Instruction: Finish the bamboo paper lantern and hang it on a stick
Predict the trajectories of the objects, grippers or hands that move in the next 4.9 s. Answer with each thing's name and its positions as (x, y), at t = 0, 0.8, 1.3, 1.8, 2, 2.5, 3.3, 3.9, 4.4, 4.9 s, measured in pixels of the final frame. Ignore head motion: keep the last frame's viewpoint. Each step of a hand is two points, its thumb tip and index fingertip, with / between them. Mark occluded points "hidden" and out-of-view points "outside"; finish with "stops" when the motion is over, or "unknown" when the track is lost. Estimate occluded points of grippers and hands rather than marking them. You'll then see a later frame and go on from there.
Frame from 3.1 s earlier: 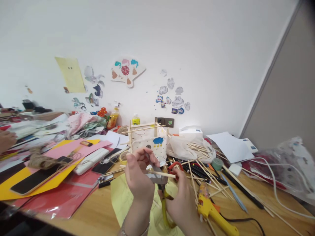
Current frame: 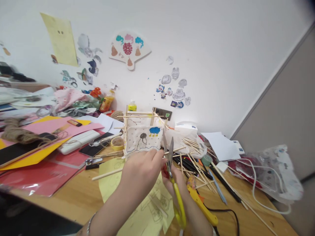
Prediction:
scissors with yellow and red handles: (172, 177) (172, 178) (171, 178) (172, 180) (171, 180) (169, 181) (162, 180) (157, 180) (152, 183) (142, 194)
long bamboo stick: (133, 167) (129, 172) (130, 172) (128, 171) (128, 171) (129, 170) (126, 170) (137, 167) (91, 175) (113, 177)
left hand: (160, 158)/(158, 162) (160, 159)/(162, 156) (154, 159)/(158, 166) (154, 160)/(156, 166) (154, 159)/(157, 163) (149, 160)/(153, 166) (149, 162)/(153, 168) (138, 163)/(139, 175) (108, 163)/(113, 163) (134, 171)/(136, 175)
right hand: (165, 179)/(158, 169) (160, 180)/(154, 170) (162, 182)/(156, 174) (160, 183)/(155, 174) (161, 182)/(156, 175) (160, 185)/(158, 173) unknown

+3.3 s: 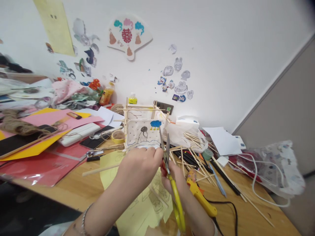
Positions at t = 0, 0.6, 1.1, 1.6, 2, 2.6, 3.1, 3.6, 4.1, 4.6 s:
scissors with yellow and red handles: (163, 173) (158, 173) (153, 175) (143, 186) stops
long bamboo stick: (126, 163) (137, 160) (90, 168) (113, 169) (119, 175) (130, 179) (143, 159) (143, 180) (144, 161) (141, 160)
left hand: (149, 155)/(154, 161) (138, 156)/(139, 168) (107, 156)/(112, 155) (134, 164)/(136, 167) (136, 168)/(140, 173) (133, 164)/(138, 166) (143, 156)/(147, 158) (148, 155)/(151, 158) (146, 157)/(150, 159) (140, 161)/(143, 158)

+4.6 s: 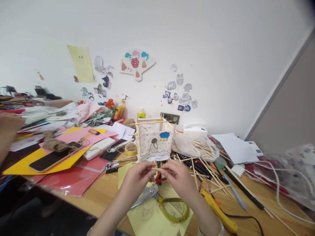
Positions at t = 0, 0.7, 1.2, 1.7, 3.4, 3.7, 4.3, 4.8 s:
scissors with yellow and red handles: (158, 193) (158, 193) (158, 193) (156, 192) (178, 179) stops
long bamboo stick: (155, 169) (160, 171) (156, 176) (145, 151) (174, 154) stops
left hand: (154, 171)/(156, 167) (156, 176)/(164, 166) (151, 174)/(153, 180) (137, 163)/(137, 171) (162, 162)/(157, 173) (161, 162)/(155, 173) (164, 161)/(158, 170) (164, 161)/(158, 171)
right hand: (161, 169)/(160, 173) (163, 170)/(163, 175) (165, 173)/(160, 170) (172, 209)/(160, 183) (176, 190)/(164, 165) (178, 189)/(166, 164) (179, 188)/(169, 161) (177, 190)/(167, 164)

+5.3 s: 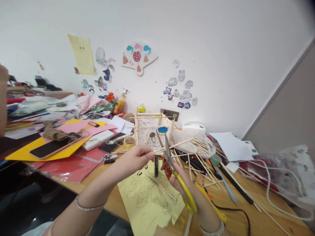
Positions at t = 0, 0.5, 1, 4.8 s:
scissors with yellow and red handles: (172, 170) (172, 172) (170, 172) (179, 167)
long bamboo stick: (169, 148) (168, 148) (166, 148) (179, 144)
left hand: (158, 153)/(153, 163) (156, 153)/(151, 162) (137, 163)/(136, 170) (173, 144)/(171, 146)
right hand: (170, 178)/(162, 157) (163, 171)/(161, 164) (161, 171)/(160, 165) (169, 164)/(170, 154)

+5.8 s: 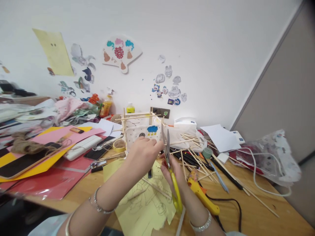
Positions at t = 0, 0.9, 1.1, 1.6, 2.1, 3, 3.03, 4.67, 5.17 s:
long bamboo stick: (166, 146) (166, 150) (166, 150) (166, 150) (165, 149) (167, 148) (167, 148) (166, 155) (166, 155)
left hand: (155, 147)/(156, 153) (155, 151)/(156, 157) (155, 152)/(158, 158) (155, 152)/(157, 159) (154, 152)/(156, 157) (160, 152)/(159, 156) (160, 152)/(159, 156) (157, 151)/(157, 156) (159, 154)/(158, 158)
right hand: (160, 165)/(159, 156) (159, 171)/(160, 151) (158, 171)/(160, 151) (160, 167)/(159, 155) (158, 170)/(157, 156) stops

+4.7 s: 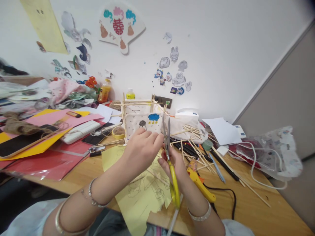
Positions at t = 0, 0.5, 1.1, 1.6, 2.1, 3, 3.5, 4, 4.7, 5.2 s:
scissors with yellow and red handles: hidden (171, 163) (171, 164) (172, 165) (166, 163) (158, 163) (154, 170) stops
long bamboo stick: (167, 144) (167, 144) (166, 144) (167, 144) (164, 140) (132, 130) (137, 146) (142, 149) (145, 150) (146, 149)
left hand: (158, 139)/(158, 145) (160, 142)/(158, 147) (158, 144)/(158, 148) (160, 145)/(159, 150) (155, 143)/(154, 148) (122, 139)/(124, 144) (123, 150)/(126, 154) (136, 154)/(139, 152) (138, 153)/(139, 160) (138, 153)/(139, 158)

